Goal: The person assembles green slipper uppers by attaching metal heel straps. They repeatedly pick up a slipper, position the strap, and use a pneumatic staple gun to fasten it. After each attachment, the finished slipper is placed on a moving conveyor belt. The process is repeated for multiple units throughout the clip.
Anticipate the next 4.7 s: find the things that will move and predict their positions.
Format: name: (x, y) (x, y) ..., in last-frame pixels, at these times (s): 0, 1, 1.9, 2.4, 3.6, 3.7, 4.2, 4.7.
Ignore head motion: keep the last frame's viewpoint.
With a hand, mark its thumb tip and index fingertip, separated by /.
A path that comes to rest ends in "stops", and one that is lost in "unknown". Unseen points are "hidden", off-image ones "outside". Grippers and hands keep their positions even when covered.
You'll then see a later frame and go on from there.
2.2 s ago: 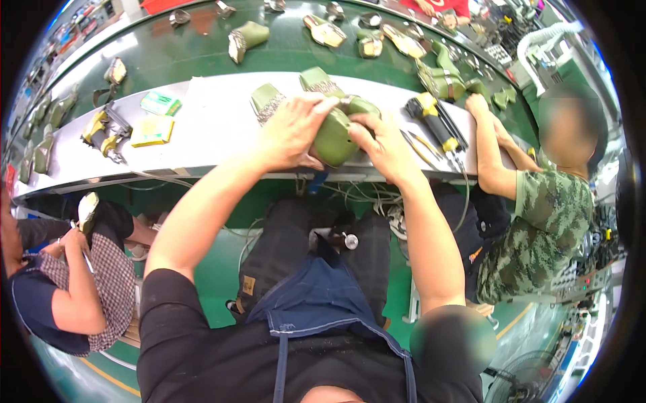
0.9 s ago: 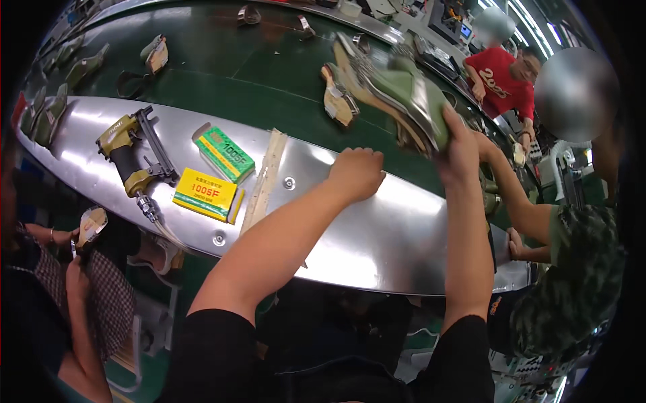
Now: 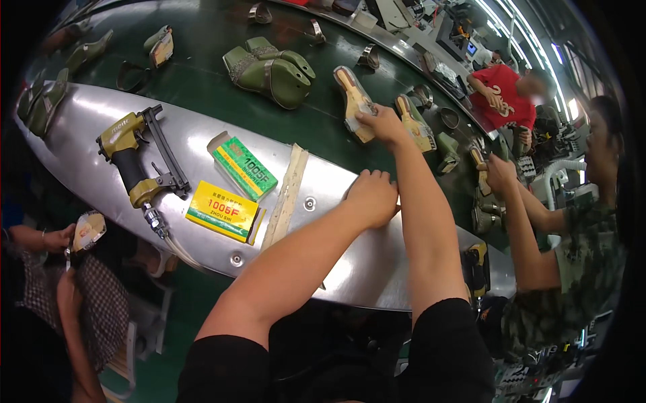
green slipper on last: (355, 103) (401, 134) (420, 245) (427, 226) (435, 239) stops
green slipper on last: (415, 123) (415, 123) (426, 140) (469, 229) (437, 263) (437, 261) (436, 253) (453, 243)
metallic heel strap: (368, 57) (368, 57) (368, 57) (368, 57) (359, 65) (368, 67) (440, 141) (467, 269)
metallic heel strap: (421, 97) (421, 97) (421, 97) (421, 97) (421, 97) (421, 97) (436, 126) (480, 238)
left hand: (392, 207)/(388, 191) (386, 153)/(365, 134) (429, 292)/(449, 286) (426, 296)/(438, 277) (351, 61)/(337, 55) (379, 74)/(370, 75) (433, 136)/(425, 140) (466, 249)/(455, 243)
right hand: (353, 115)/(357, 110) (397, 144)/(407, 142) (454, 157)/(454, 161) (492, 190)/(478, 195) (451, 235)/(454, 226) (452, 236)/(455, 227) (453, 227)/(453, 220) (470, 243)/(473, 208)

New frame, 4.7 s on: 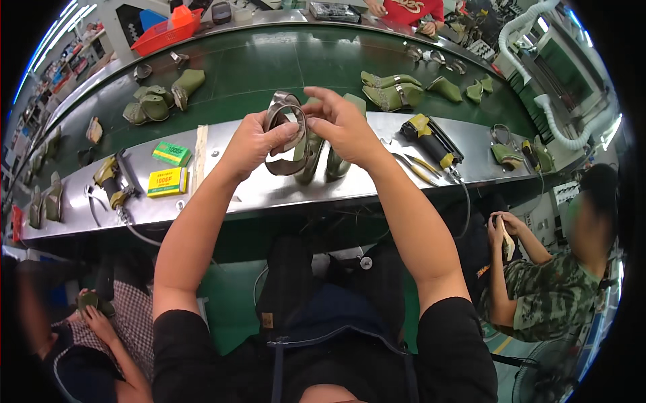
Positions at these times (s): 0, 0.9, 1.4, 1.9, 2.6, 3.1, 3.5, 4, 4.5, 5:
green slipper on last: (309, 156) (309, 156) (309, 156) (309, 156) (286, 135) (282, 149) stops
green slipper on last: (343, 141) (343, 141) (343, 141) (343, 141) (343, 141) (343, 141) (358, 138) (387, 169) (385, 296) (364, 291)
metallic heel strap: (286, 141) (390, 157) (409, 196) (396, 208) (385, 160) (363, 150) (351, 161) (401, 171) (400, 282) (375, 260)
metallic heel strap: (283, 109) (244, 149) stops
left hand: (297, 126)/(294, 128) (261, 166)/(239, 136) (351, 159)/(362, 153) (366, 159)/(365, 138) (294, 137)/(271, 117) (355, 121)/(353, 118) (359, 123)/(357, 123) (408, 189)/(397, 140) (396, 307)/(384, 274) (380, 281)/(370, 277)
right hand: (307, 119)/(307, 90) (414, 132)/(404, 120) (418, 177)/(406, 156) (389, 183)/(379, 182) (388, 145)/(375, 155) (358, 164)/(359, 153) (342, 183)/(372, 154) (412, 184)/(402, 164) (414, 285)/(409, 269) (378, 255)/(380, 250)

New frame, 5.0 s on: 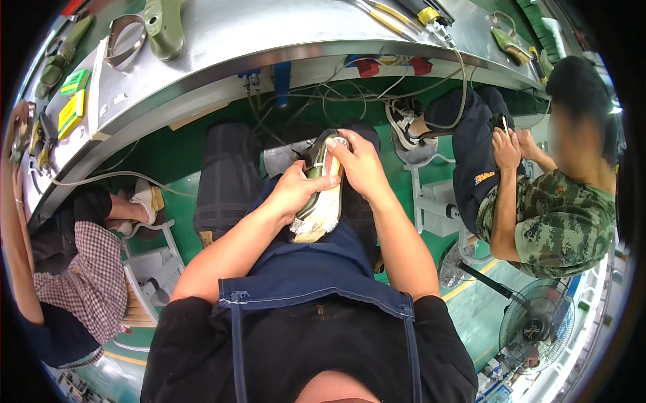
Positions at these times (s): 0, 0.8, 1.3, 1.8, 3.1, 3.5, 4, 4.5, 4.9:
green slipper on last: (319, 189) (328, 183) stops
metallic heel strap: (324, 149) (332, 137) (338, 137) (336, 141) (329, 138) (329, 140) (329, 141) (330, 139) (333, 137)
yellow-handled pliers: (384, 14) (384, 14) (384, 14) (384, 14) (384, 14) (384, 14) (357, 13) (374, 180) (380, 180)
left hand: (337, 176)/(326, 170) (328, 138)/(330, 134) (330, 139)/(336, 127) (328, 145)/(333, 131) (339, 197)/(328, 174) (337, 196)/(322, 174) (335, 196)/(316, 178) (337, 194)/(315, 178) (339, 192)/(316, 177)
right hand: (332, 141)/(338, 133) (342, 142)/(340, 137) (348, 144)/(349, 138) (347, 151)/(343, 135) (323, 170)/(314, 178) (330, 172)/(336, 182) (346, 33)/(365, 7) (391, 196)/(391, 186) (398, 197)/(394, 190)

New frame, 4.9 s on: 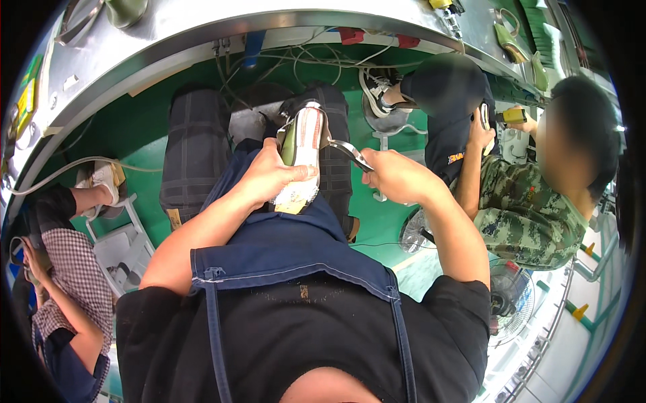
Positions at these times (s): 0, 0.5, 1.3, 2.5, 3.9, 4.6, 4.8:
yellow-handled pliers: (355, 156) (355, 153) (351, 145) (334, 116) (332, 145) (330, 152) (329, 156)
left hand: (314, 168)/(288, 149) (314, 168)/(288, 149) (316, 162)/(290, 141) (323, 132)/(300, 141) (309, 159)/(283, 122) (301, 165)/(281, 126) (297, 137)/(299, 135)
right hand: (374, 177)/(370, 168) (372, 172)/(373, 164) (362, 159)/(370, 151) (346, 141)/(343, 94) (352, 157)/(348, 147) (359, 160)/(345, 148) (358, 165)/(344, 152)

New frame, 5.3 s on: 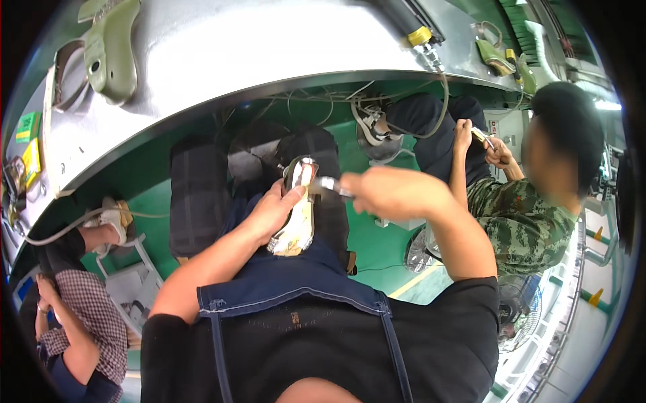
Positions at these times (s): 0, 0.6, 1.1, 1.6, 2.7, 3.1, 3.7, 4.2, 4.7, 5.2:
green slipper on last: (296, 207) (295, 207) (303, 196) (305, 192) (304, 190) (308, 193) (289, 177) (305, 199) (308, 193) (297, 195)
metallic heel strap: (304, 164) (304, 164) (309, 152) (309, 150) (309, 147) (317, 148) (303, 226) (317, 250) (321, 240) (300, 192)
yellow-handled pliers: (337, 186) hidden hidden hidden hidden hidden (355, 19) stops
yellow and black pneumatic staple gun: (409, 20) (410, 38) (364, 190) (360, 169) (373, 27) hidden hidden hidden hidden hidden
left hand: (300, 187)/(295, 181) (295, 187)/(284, 181) (310, 176)/(292, 171) (315, 174)/(298, 166) (325, 185)/(315, 180) (326, 194)/(318, 182) (304, 176)/(278, 120) (317, 202)/(307, 139) (315, 201)/(309, 134) (308, 221)/(291, 165)
right hand: (363, 196)/(356, 188) (387, 26)/(397, 12) (379, 216)/(373, 199) (374, 195)/(365, 181) (356, 5)/outside (314, 1)/outside (324, 210)/(340, 183) (318, 249)/(337, 238) (320, 240)/(338, 230) (312, 198)/(320, 187)

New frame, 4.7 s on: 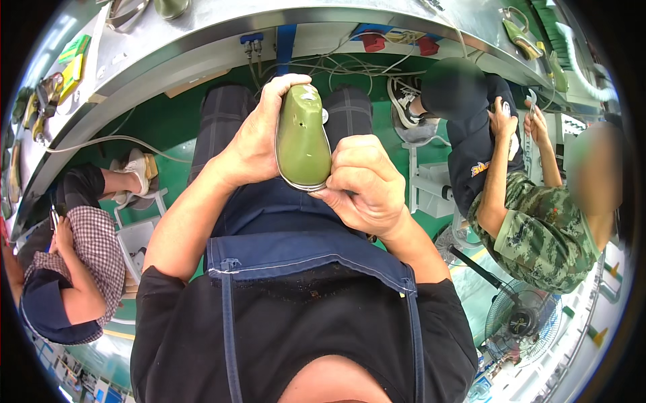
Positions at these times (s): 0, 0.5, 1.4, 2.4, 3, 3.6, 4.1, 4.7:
green slipper on last: (172, 8) (172, 8) (172, 8) (172, 8) (172, 8) outside (273, 84) (325, 157)
green slipper on last: (303, 137) (302, 148) (301, 148) outside stops
metallic heel strap: (305, 187) (303, 143) (301, 149) outside outside stops
metallic heel strap: (127, 12) (127, 12) (127, 12) (121, 1) outside (167, 12) (284, 101) (347, 119)
left hand: (317, 153)/(308, 75) (312, 179)/(305, 121) (310, 160)/(295, 117) (140, 16)/outside outside outside (260, 121)/(289, 34) (346, 148)/(332, 132)
right hand: (309, 192)/(326, 178) (315, 149)/(324, 140) (291, 196)/(313, 121) outside (183, 1)/outside (164, 10)/outside (302, 90)/(281, 75) (341, 118)/(347, 115)

